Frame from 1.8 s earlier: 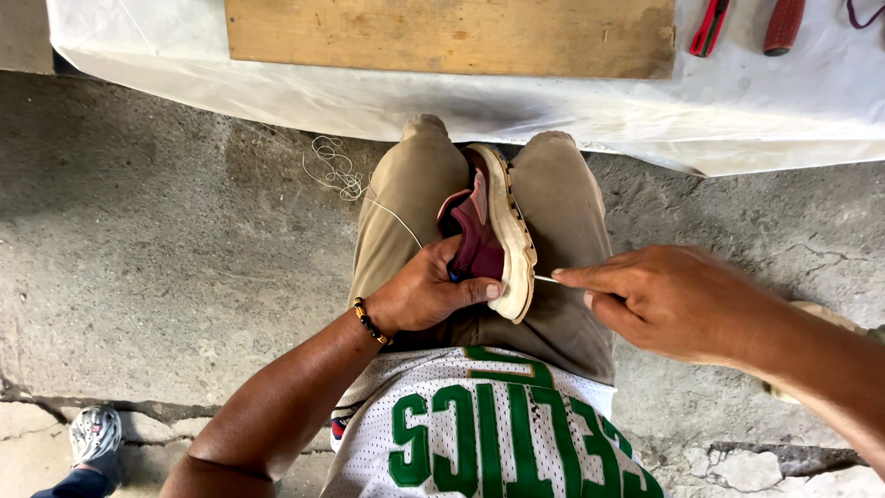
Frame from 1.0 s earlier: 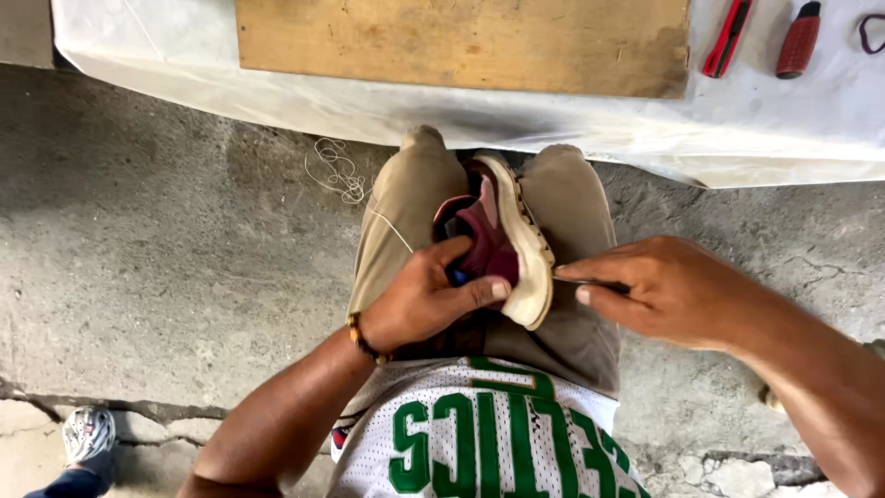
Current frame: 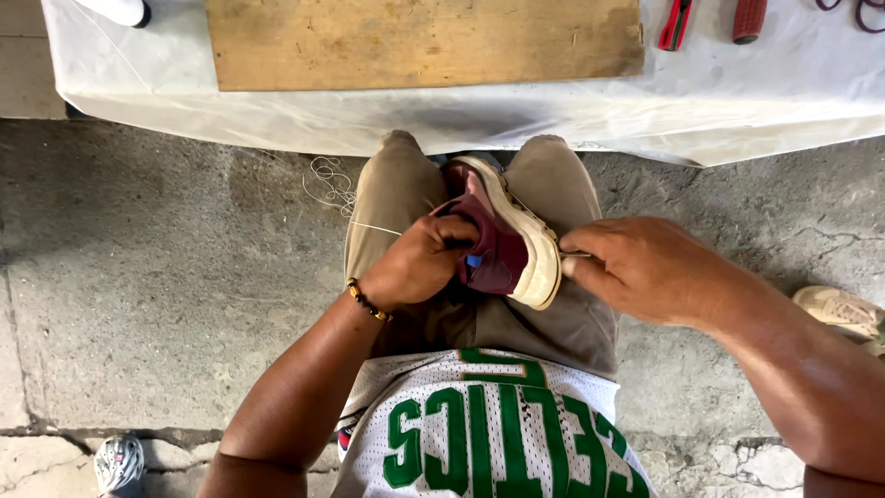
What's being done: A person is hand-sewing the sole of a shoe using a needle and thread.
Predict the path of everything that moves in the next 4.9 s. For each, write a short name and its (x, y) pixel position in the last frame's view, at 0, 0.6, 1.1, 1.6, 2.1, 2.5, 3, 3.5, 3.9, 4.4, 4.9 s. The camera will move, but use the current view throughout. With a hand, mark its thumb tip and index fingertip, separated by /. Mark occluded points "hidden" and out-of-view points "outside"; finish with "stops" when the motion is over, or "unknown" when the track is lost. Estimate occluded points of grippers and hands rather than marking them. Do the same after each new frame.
maroon sneaker with cream sole: (501, 238) (507, 245) (511, 244) (508, 244) (466, 244) (475, 246) (475, 246) (475, 246) (475, 246) (475, 246) (491, 252)
sewing awl: (575, 255) (577, 265) (611, 255) (668, 265) (538, 267) (553, 265) (551, 257) (561, 258) (558, 255) (558, 260) (561, 271)
white sewing thread: (362, 224) (364, 225) (370, 226) (592, 248) (383, 227) (389, 223) (387, 224) (524, 248) stops
left hand: (479, 253)/(483, 262) (482, 268)/(487, 268) (486, 262)/(484, 255) (461, 254)/(457, 260) (353, 219)/(328, 241) (358, 214)/(333, 236) (361, 217)/(336, 238) (404, 207)/(401, 191) (446, 226)/(453, 206) (448, 227)/(456, 209) (486, 246)/(501, 228)
right hand: (572, 268)/(566, 255) (560, 273)/(577, 269) (560, 280)/(605, 267) (674, 245)/(653, 277) (541, 271)/(523, 283) (550, 273)/(534, 259) (542, 263)/(529, 251) (574, 262)/(560, 254) (561, 257)/(550, 249) (564, 262)/(552, 254) (569, 274)/(548, 272)

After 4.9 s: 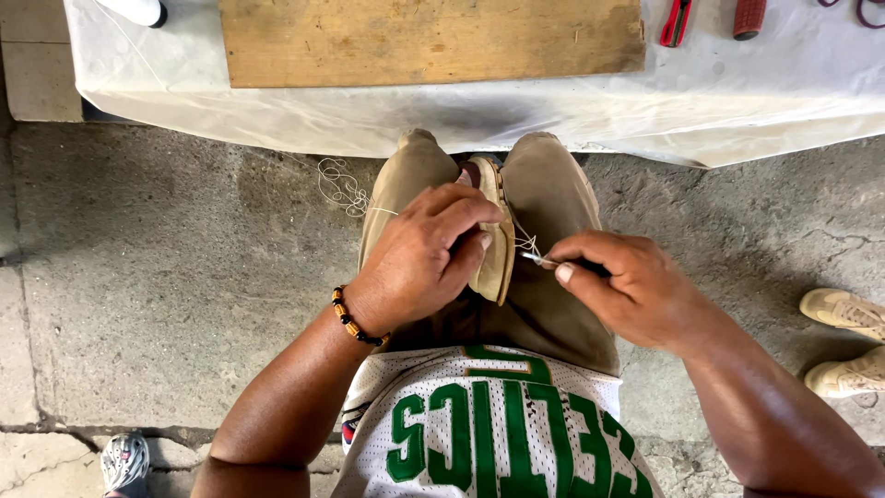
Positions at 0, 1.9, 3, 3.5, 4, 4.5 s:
maroon sneaker with cream sole: (489, 238) (482, 283) (482, 283) (464, 241) (469, 244) (474, 244)
sewing awl: (561, 263) (813, 197) (589, 240) (542, 232) (526, 215) (639, 250)
white sewing thread: (527, 243) (613, 205) (523, 239) (521, 243) (513, 234) (521, 247)
left hand: (487, 236)/(501, 218) (583, 206)/(583, 208) (403, 194)/(418, 183) (418, 243)/(421, 214) (420, 237)/(416, 227) (385, 241)/(371, 255)
right hand: (569, 266)/(548, 264) (820, 162)/(843, 94) (574, 232)/(558, 197) (528, 238)/(506, 233) (517, 220)/(500, 219) (624, 241)/(618, 275)

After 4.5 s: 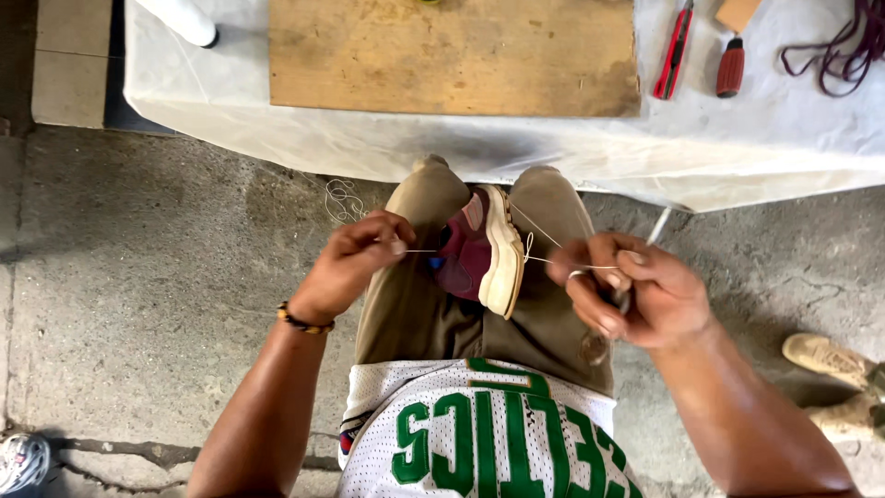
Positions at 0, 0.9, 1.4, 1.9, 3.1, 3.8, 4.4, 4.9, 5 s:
sewing awl: (639, 260) (541, 268) (531, 273) (620, 240) (567, 288) (566, 292) (555, 290) (547, 290) (546, 290)
white sewing thread: (531, 255) (417, 244) (403, 246) (556, 237) (540, 237) stops
left hand: (401, 245)/(387, 257) (404, 240)/(382, 247) (374, 238)/(353, 255) (462, 298)/(435, 259) (462, 269)/(455, 267) (480, 269)/(456, 247) (504, 263)/(468, 227) (491, 264)/(465, 227) (491, 264)/(464, 228)
right hand: (626, 251)/(620, 282) (499, 284)/(527, 272) (495, 288)/(524, 284) (595, 230)/(603, 202) (588, 312)/(564, 279) (589, 314)/(562, 282) (576, 315)/(549, 280) (568, 314)/(541, 281) (567, 313)/(540, 280)

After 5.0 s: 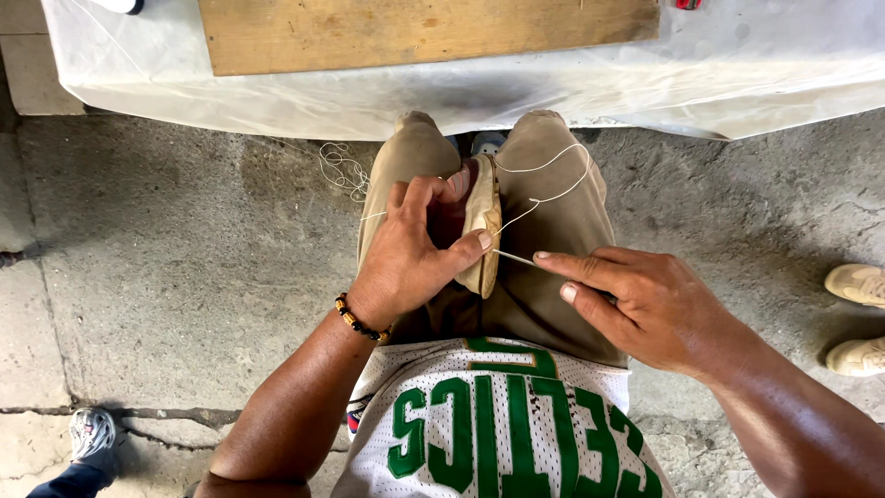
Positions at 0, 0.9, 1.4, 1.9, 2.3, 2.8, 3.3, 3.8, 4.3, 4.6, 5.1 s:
maroon sneaker with cream sole: (472, 221) (473, 237) (477, 232) (474, 224) (475, 223) (481, 220) (492, 214) (503, 213) stops
sewing awl: (546, 267) (576, 278) (562, 272) (539, 261) (530, 257) (576, 224) (614, 204) (616, 202) (621, 204) (617, 201) (611, 194)
white sewing thread: (536, 201) (536, 201) (536, 201) (536, 201) (536, 201) (365, 217) (425, 199) (434, 195) (446, 190) (436, 179) (375, 194)
left hand: (482, 243)/(451, 202) (495, 283)/(459, 268) (500, 280)/(464, 268) (496, 271)/(463, 261) (485, 268)/(476, 253) (459, 206)/(459, 203) (412, 205)/(413, 194) (409, 194)/(409, 198) (427, 193)/(428, 191) (428, 183)/(435, 180) (481, 207)/(487, 215)
right hand: (570, 291)/(539, 257) (625, 308)/(581, 266) (598, 299)/(563, 266) (569, 283)/(536, 257) (549, 271)/(524, 260) (574, 240)/(550, 224) (605, 221)/(583, 208) (605, 220)/(585, 207) (609, 220)/(588, 201) (606, 206)/(588, 200) (603, 198)/(589, 193)

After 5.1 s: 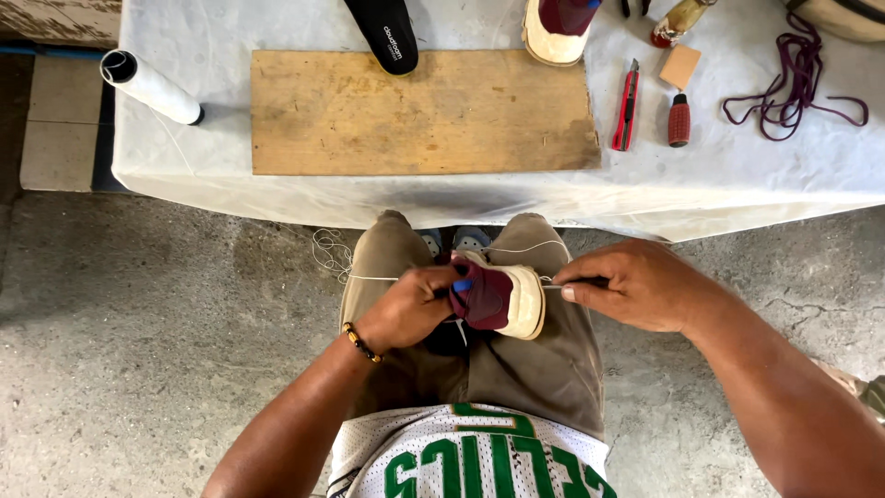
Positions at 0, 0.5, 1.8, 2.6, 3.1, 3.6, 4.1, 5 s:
maroon sneaker with cream sole: (495, 295) (497, 300) (501, 307) (474, 304) (483, 339) stops
sewing awl: (575, 284) (571, 293) (592, 297) (631, 299) (530, 311) (556, 300) (560, 288) (584, 287)
white sewing thread: (376, 278) (380, 281) (389, 283) (570, 285) (394, 282) (403, 291) (515, 301) (521, 289)
left hand: (470, 292)/(475, 299) (483, 300)/(484, 315) (492, 317)/(486, 325) (437, 301)/(428, 307) (357, 273)/(336, 293) (390, 264)/(386, 250) (469, 259)/(476, 251) (515, 302)/(516, 281)
right hand: (570, 287)/(558, 283) (567, 291)/(561, 295) (545, 311)/(607, 319) (638, 268)/(612, 294) (534, 316)/(521, 330) (529, 312)/(526, 289) (535, 299)/(524, 280) (550, 289)/(549, 286)

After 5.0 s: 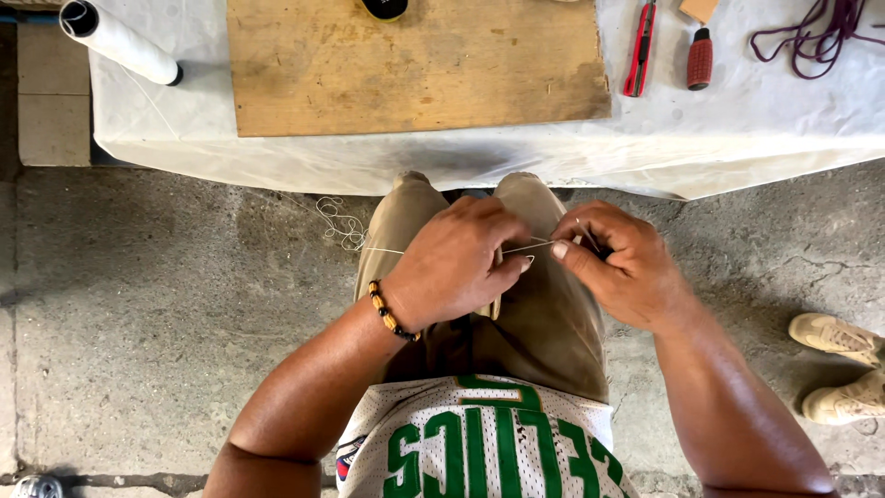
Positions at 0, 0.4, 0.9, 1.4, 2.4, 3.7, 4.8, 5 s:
sewing awl: (592, 243) (590, 253) (552, 269) (539, 275) (669, 315) hidden (614, 278) (580, 255)
white sewing thread: (526, 248) (532, 254) (525, 254) (507, 253) (594, 205) (488, 203) (523, 254) (523, 254)
left hand: (518, 261)/(519, 239) (514, 259)/(510, 257) (512, 253)/(507, 252) (505, 246)/(505, 244) (593, 222)/(575, 239) (473, 131)/(476, 134) (351, 259)/(346, 282) (388, 260)/(389, 255)
right hand: (556, 247)/(555, 243) (556, 250)/(555, 247) (557, 278)/(550, 267) (533, 274)/(518, 263) (706, 282)/(671, 274) (846, 216)/(841, 209) (610, 257)/(608, 296) (561, 268)/(547, 250)

